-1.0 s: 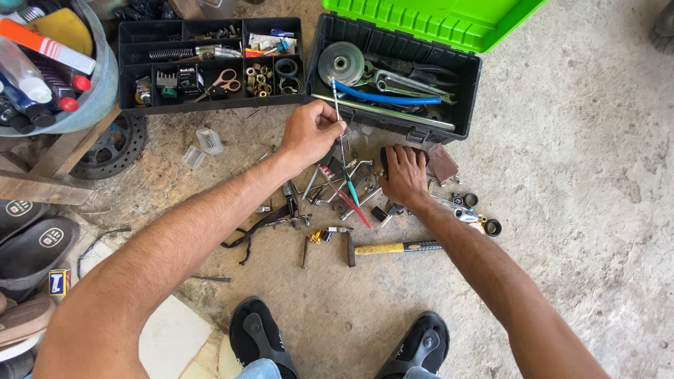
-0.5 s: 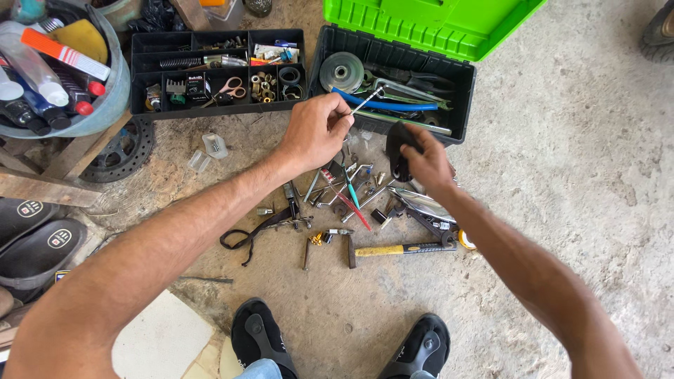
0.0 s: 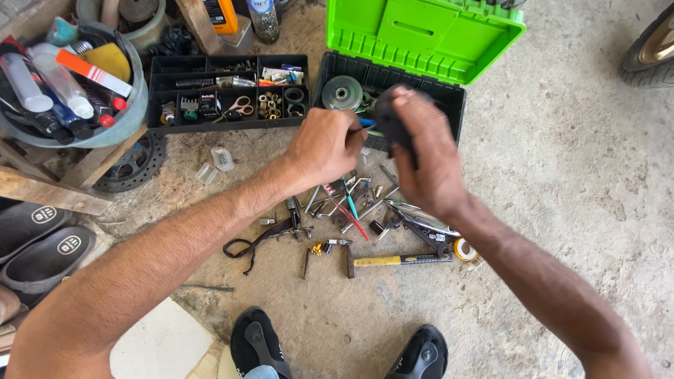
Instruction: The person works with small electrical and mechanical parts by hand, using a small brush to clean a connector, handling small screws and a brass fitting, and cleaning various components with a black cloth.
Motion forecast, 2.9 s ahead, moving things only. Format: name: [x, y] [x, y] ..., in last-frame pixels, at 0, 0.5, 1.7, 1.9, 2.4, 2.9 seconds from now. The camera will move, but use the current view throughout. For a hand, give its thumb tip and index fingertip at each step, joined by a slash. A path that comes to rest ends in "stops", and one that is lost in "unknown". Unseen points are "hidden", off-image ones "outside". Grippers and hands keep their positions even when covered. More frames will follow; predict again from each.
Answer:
thin silver metal wrench: hidden hidden [339, 94] [321, 77] [350, 125] [351, 143]
black cloth: [394, 121] [370, 143] [377, 122] [384, 136] [411, 135] [383, 131]
left hand: [361, 137]/[355, 140] [354, 149]/[355, 146] [362, 115]/[357, 110] [330, 85]/[328, 81] [333, 139]/[339, 142] [342, 149]/[338, 154]
right hand: [398, 140]/[400, 99] [371, 155]/[362, 118] [362, 137]/[375, 89] [373, 151]/[383, 116] [402, 149]/[415, 106] [388, 146]/[374, 118]

